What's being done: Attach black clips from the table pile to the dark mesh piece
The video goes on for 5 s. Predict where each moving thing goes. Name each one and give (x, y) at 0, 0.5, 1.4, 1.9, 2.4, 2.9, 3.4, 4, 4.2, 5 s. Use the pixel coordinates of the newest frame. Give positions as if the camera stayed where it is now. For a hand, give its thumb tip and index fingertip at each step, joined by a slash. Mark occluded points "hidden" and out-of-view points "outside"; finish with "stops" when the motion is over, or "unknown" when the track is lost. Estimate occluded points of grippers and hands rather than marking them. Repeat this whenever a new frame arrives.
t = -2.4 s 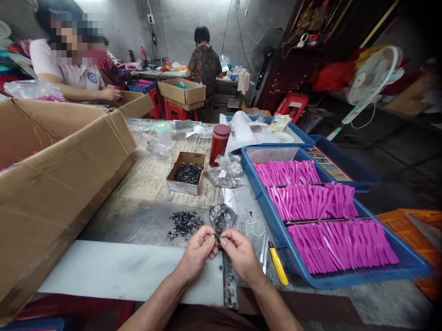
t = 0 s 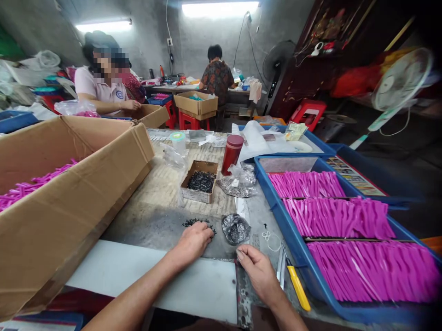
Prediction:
left hand: (209, 238)/(210, 243) (213, 241)/(212, 247) (224, 246)/(225, 252) (228, 251)/(232, 255) (223, 246)/(225, 252) (222, 246)/(224, 252) (222, 246)/(223, 251) (225, 245)/(222, 247) (227, 246)/(224, 248) (230, 248)/(227, 252)
right hand: (237, 252)/(238, 260) (237, 253)/(238, 261) (238, 248)/(236, 254) (233, 252)/(235, 262) (238, 236)/(234, 240) (236, 232)/(233, 234) (238, 233)/(232, 231) (234, 239)/(234, 241) (232, 244)/(231, 248) (233, 247)/(232, 258)

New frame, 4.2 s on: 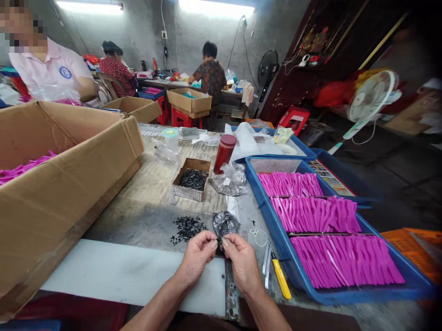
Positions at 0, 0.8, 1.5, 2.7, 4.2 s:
small black clip: hidden hidden hidden (210, 229) (220, 248)
left hand: (219, 242)/(215, 244) (221, 244)/(218, 248) (220, 247)/(219, 253) (207, 229)/(207, 232) (215, 248)/(219, 254)
right hand: (223, 240)/(222, 245) (224, 244)/(223, 254) (225, 245)/(225, 256) (226, 245)/(221, 250) (226, 250)/(223, 256)

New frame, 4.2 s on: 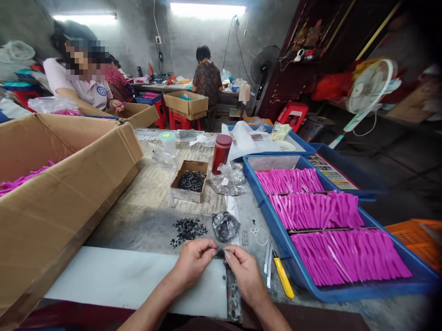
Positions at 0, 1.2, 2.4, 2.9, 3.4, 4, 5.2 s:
left hand: (214, 249)/(218, 255) (214, 260)/(224, 244) (213, 248)/(213, 251) stops
right hand: (225, 251)/(222, 258) (222, 255)/(219, 258) (225, 230)/(223, 232) (228, 230)/(225, 233) (230, 233)/(223, 225) (220, 245)/(221, 246) (219, 245)/(218, 251)

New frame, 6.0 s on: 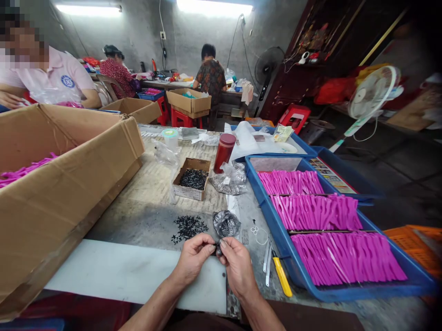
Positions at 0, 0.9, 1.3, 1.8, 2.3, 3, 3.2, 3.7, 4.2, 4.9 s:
small black clip: (217, 246) (217, 246) (217, 247) (215, 245) (191, 174) hidden hidden hidden hidden hidden
small black clip: hidden hidden hidden hidden hidden hidden hidden hidden (218, 234) (224, 245)
left hand: (214, 247)/(213, 249) (214, 247)/(214, 250) (214, 248)/(215, 252) (213, 247)/(213, 250) (191, 177)/(194, 173) (202, 222)/(203, 223) (203, 220)/(203, 223) (203, 222)/(203, 224) (219, 232)/(214, 238) (223, 247)/(222, 254)
right hand: (221, 241)/(219, 247) (220, 243)/(219, 251) (218, 242)/(219, 253) (216, 243)/(216, 248) (220, 244)/(218, 244) (226, 245)/(222, 245) (226, 246)/(222, 245) (226, 246)/(222, 247) (222, 243)/(218, 247) (224, 246)/(224, 256)

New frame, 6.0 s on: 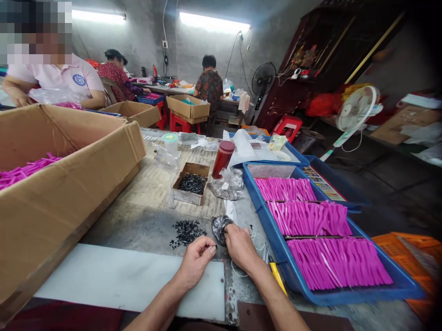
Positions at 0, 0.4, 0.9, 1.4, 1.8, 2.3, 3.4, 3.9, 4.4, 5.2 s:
small black clip: (216, 246) (217, 246) (214, 242) (216, 245) (212, 245) (212, 240) (216, 244) (217, 246) (198, 200) hidden
left hand: (216, 248)/(214, 253) (215, 248)/(215, 253) (214, 243)/(212, 246) (215, 245)/(212, 248) (213, 242)/(209, 242) (212, 241)/(209, 241) (216, 245)/(214, 249) (217, 246)/(214, 250) (199, 201)/(197, 204) (204, 231)/(207, 232)
right hand: (229, 233)/(225, 236) (229, 234)/(223, 236) (227, 244)/(221, 240) (219, 252)/(216, 249) (214, 250)/(213, 252) (219, 246)/(217, 251) (218, 247)/(218, 254) (217, 246)/(219, 255) (226, 245)/(221, 247) (230, 247)/(226, 251)

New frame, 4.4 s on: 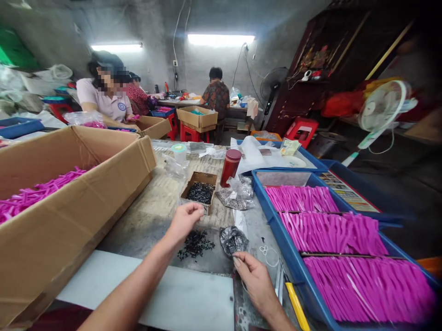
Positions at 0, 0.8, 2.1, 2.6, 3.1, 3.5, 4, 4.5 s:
small black clip: hidden hidden (231, 262) (224, 254) stops
left hand: (206, 211)/(204, 214) (212, 242)/(215, 243) (232, 263)/(230, 266) (222, 256)/(221, 260) (222, 258)/(222, 264) stops
right hand: (234, 259)/(230, 260) (238, 260)/(234, 265) (231, 265)/(230, 272) (238, 246)/(232, 247) (235, 247)/(231, 248) (237, 247)/(232, 248) (238, 245)/(230, 240) (238, 246)/(230, 239)

